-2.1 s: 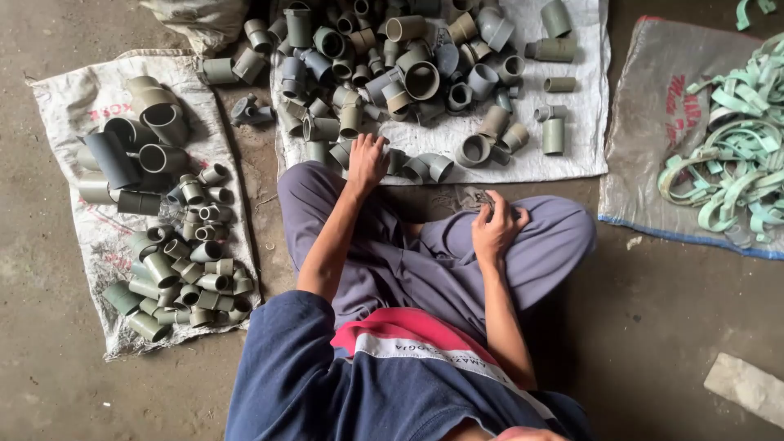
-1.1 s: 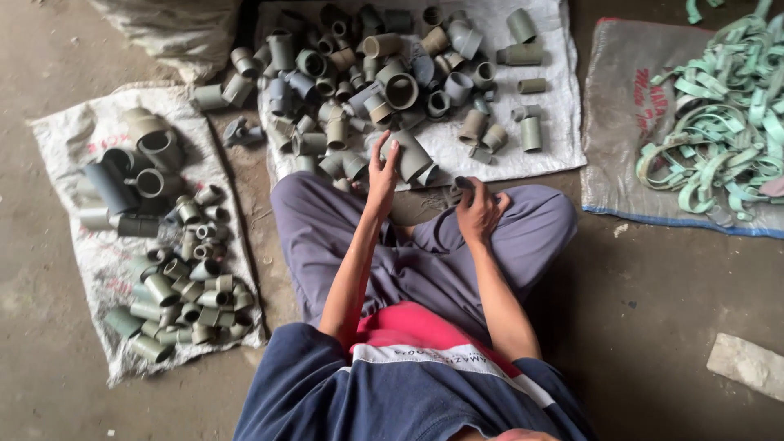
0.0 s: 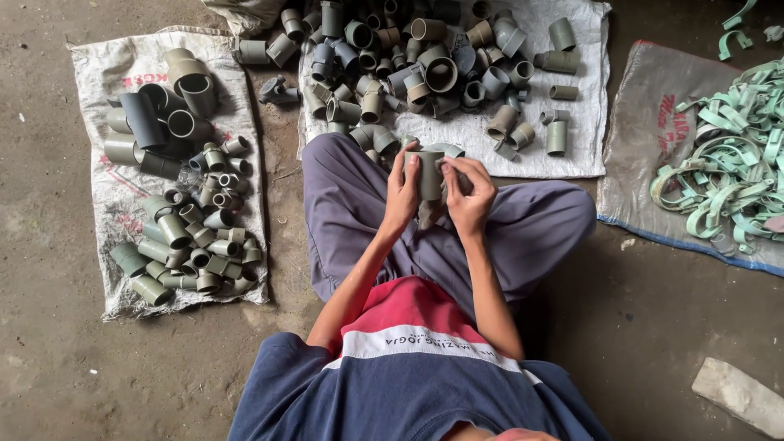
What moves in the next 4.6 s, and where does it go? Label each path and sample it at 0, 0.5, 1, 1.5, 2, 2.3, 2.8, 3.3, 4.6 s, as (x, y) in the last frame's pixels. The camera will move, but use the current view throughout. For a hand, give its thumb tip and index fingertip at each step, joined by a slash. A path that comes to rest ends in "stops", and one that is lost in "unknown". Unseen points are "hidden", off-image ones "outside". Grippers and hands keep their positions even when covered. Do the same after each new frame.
large gray-green PVC coupling: (425, 175) (430, 195) (419, 187) (431, 187) (422, 170) (435, 182) (438, 186) (434, 178) (437, 168)
brown-gray rag: (434, 207) (439, 222) (436, 218) (439, 221) (439, 212) (443, 218) (442, 221) (442, 216) (444, 212)
left hand: (414, 156)/(416, 139) (409, 168)/(425, 149) (416, 177)/(403, 155) (420, 178)/(425, 162) (420, 174)/(405, 144) (430, 182)/(426, 158) (432, 186)/(431, 161) (449, 189)/(426, 150) (443, 182)/(420, 148)
right hand: (445, 163)/(445, 158) (461, 169)/(460, 166) (442, 189)/(446, 181) (458, 182)/(459, 173) (446, 187)/(448, 182) (461, 178)/(463, 171) stops

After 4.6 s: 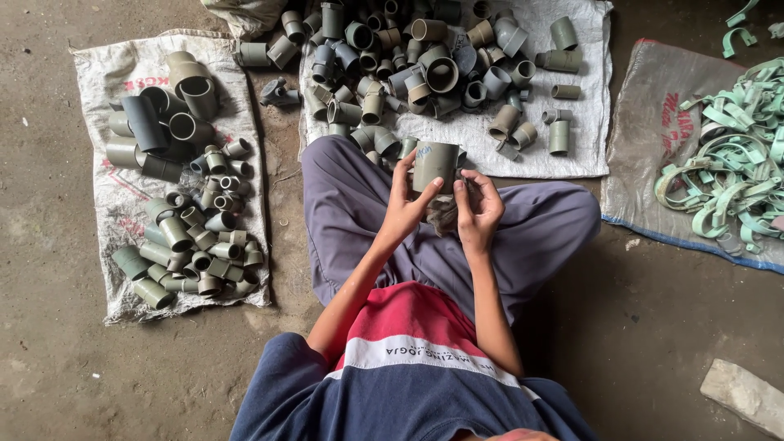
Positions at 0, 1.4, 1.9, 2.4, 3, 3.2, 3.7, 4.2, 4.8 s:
large gray-green PVC coupling: (435, 167) (436, 176) (436, 181) (433, 182) (436, 186) (430, 183) (420, 172) (432, 179) (430, 183)
left hand: (441, 181)/(417, 147) (424, 184)/(421, 175) (445, 200)/(434, 170) (450, 197)/(433, 177) (431, 184)/(432, 167) (451, 201)/(428, 157) (407, 175)/(410, 171) (436, 188)/(427, 163) (435, 191)/(424, 171)
right hand: (460, 181)/(463, 173) (467, 178)/(466, 174) (466, 177)/(465, 174) (463, 177)/(463, 174) (468, 174)/(467, 169) (461, 174)/(461, 169) (437, 188)/(439, 186) (460, 171)/(458, 172) (456, 170)/(455, 169)

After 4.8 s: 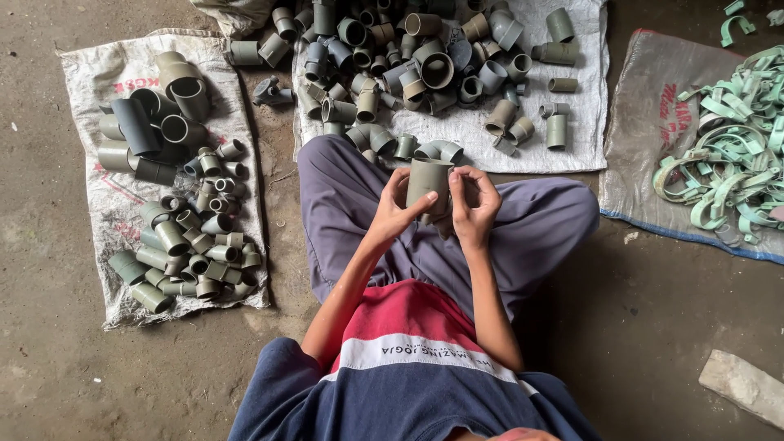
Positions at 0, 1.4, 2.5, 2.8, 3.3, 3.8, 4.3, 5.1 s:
large gray-green PVC coupling: (429, 186) (435, 183) (436, 171) (437, 175) (445, 182) (435, 168) (431, 184) (436, 163)
brown-gray rag: (442, 222) (446, 222) (444, 214) (450, 215) (457, 215) (451, 213) (457, 211) (435, 208)
left hand: (434, 195)/(423, 173) (416, 187)/(415, 178) (430, 184)/(407, 150) (425, 185)/(421, 167) (449, 200)/(429, 177) (422, 171)/(430, 172) (418, 185)/(415, 148) (441, 167)/(403, 123)
right hand: (455, 174)/(454, 173) (462, 184)/(463, 184) (454, 183)/(457, 183) (467, 177)/(468, 180) (478, 172)/(478, 170) (457, 176)/(458, 178) (466, 177)/(466, 175) (447, 191)/(441, 192)

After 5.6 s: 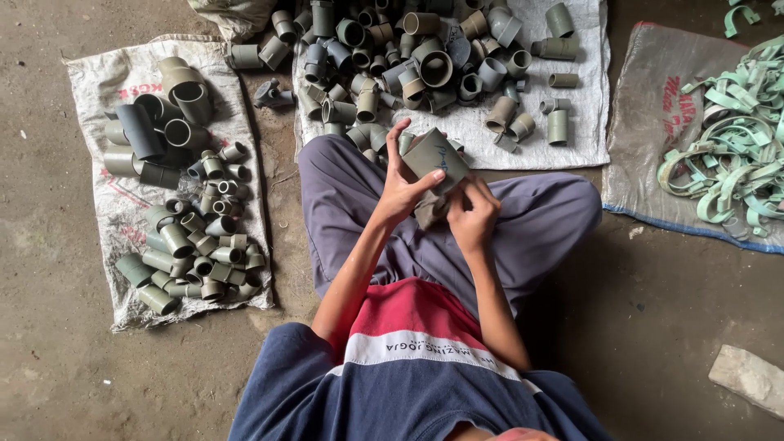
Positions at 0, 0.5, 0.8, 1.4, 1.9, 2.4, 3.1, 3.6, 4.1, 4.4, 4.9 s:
large gray-green PVC coupling: (436, 162) (443, 166) (441, 164) (449, 160) (450, 165) (457, 164) (452, 159) (452, 155) (458, 152) (465, 148) (462, 133)
brown-gray rag: (432, 208) (414, 231) (429, 218) (433, 215) (434, 219) (436, 218) (436, 215) (428, 221) (439, 211) (444, 207) (439, 195)
left hand: (441, 175)/(406, 120) (442, 181)/(426, 124) (443, 174)/(425, 145) (450, 173)/(432, 136) (454, 185)/(429, 145) (465, 184)/(437, 144) (453, 182)/(428, 136) (453, 186)/(432, 120) (464, 172)/(445, 126) (462, 160)/(450, 115) (470, 152)/(449, 94)
right hand: (460, 181)/(452, 187) (442, 193)/(444, 180) (447, 190)/(445, 193) (446, 194)/(443, 190) (452, 191)/(451, 185) (465, 186)/(458, 194) (451, 183)/(450, 185) (452, 186)/(451, 169) (457, 179)/(457, 166) (463, 173)/(468, 160) (475, 162)/(467, 142)

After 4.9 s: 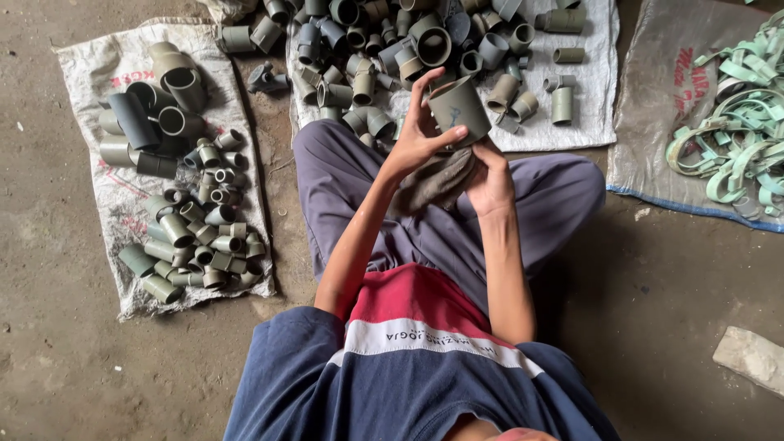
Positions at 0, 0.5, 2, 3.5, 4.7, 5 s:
large gray-green PVC coupling: (458, 113) (457, 121) (441, 134) (438, 133) (444, 138) (449, 140)
brown-gray rag: (436, 179) (443, 183) (446, 183) (427, 196) (439, 194) (434, 198)
left hand: (466, 132)/(443, 71) (471, 137)/(443, 79) (446, 143)/(416, 93) (432, 144)/(415, 104) (453, 161)/(418, 112) (445, 164)/(427, 108)
right hand: (473, 143)/(464, 123) (462, 151)/(461, 144) (471, 143)/(458, 134) (434, 160)/(438, 151) (440, 163)/(439, 173) (444, 172)/(443, 158)

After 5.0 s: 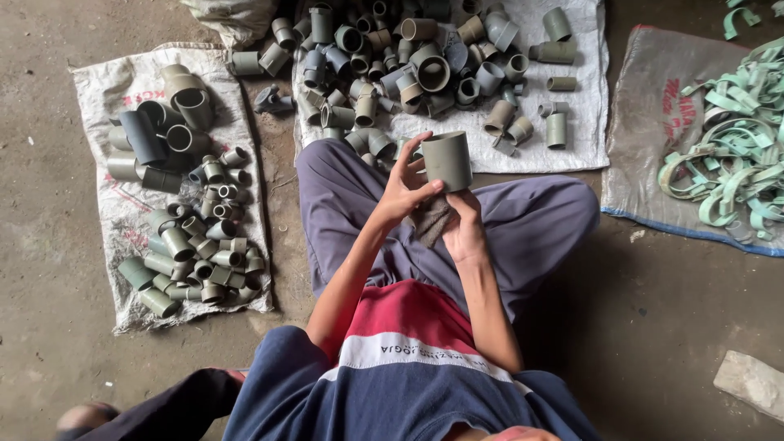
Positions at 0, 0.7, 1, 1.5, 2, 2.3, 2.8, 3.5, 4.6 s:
large gray-green PVC coupling: (447, 163) (444, 172) (447, 165) (452, 163) (444, 168) (447, 161) (441, 162) (416, 173) (193, 151)
brown-gray rag: (432, 218) (430, 230) (434, 220) (434, 215) (431, 224) (437, 217) (428, 216) (422, 223) (421, 197)
left hand: (443, 185)/(427, 132) (442, 201)/(427, 141) (451, 190)/(426, 139) (446, 183)/(428, 134) (442, 195)/(428, 133) (450, 186)/(419, 136) (436, 188)/(420, 139) (426, 192)/(396, 149) (213, 153)/(175, 146)
right hand: (443, 192)/(442, 180) (442, 201)/(437, 185) (438, 192)/(438, 193) (446, 184)/(448, 181) (440, 196)/(436, 178) (446, 183)/(447, 189) (438, 192)/(438, 177) (422, 201)/(425, 200) (454, 180)/(454, 161)

